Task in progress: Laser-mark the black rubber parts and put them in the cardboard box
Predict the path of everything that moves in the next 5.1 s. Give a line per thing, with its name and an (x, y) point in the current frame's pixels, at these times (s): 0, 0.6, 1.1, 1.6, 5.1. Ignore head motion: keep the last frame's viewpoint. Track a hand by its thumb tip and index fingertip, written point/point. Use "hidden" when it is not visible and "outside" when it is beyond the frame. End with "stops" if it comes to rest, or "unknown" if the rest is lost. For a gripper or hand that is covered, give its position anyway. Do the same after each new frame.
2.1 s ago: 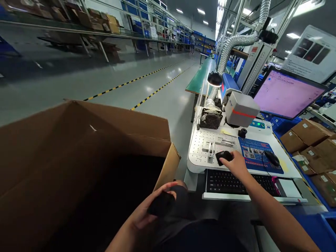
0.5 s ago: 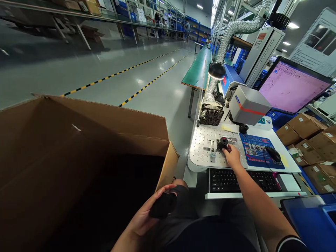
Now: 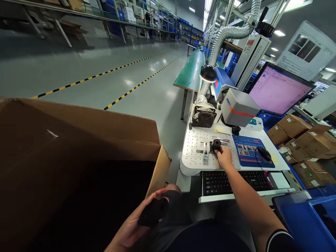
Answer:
black rubber part: (154, 212) (155, 212) (159, 209) (157, 208) outside
left hand: (155, 193)/(166, 190) (158, 196)/(168, 188) (161, 195)/(170, 190) (159, 193)/(170, 191) (183, 228)/outside
right hand: (217, 151)/(217, 150) (228, 170)/(229, 165) (232, 195)/(227, 188) (231, 169)/(228, 164) outside/(205, 243)

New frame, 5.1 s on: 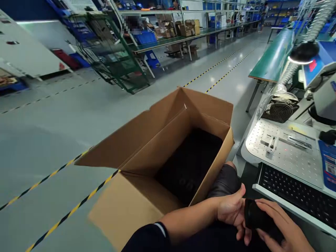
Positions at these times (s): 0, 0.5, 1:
black rubber part: (258, 217) (289, 185) (312, 161)
left hand: (240, 185)/(257, 226) (211, 146)/(210, 145) (215, 139)/(214, 135)

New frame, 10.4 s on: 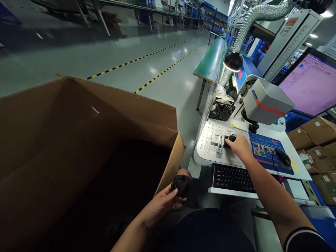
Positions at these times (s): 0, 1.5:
right hand: (228, 140)/(234, 140) (237, 150)/(240, 145)

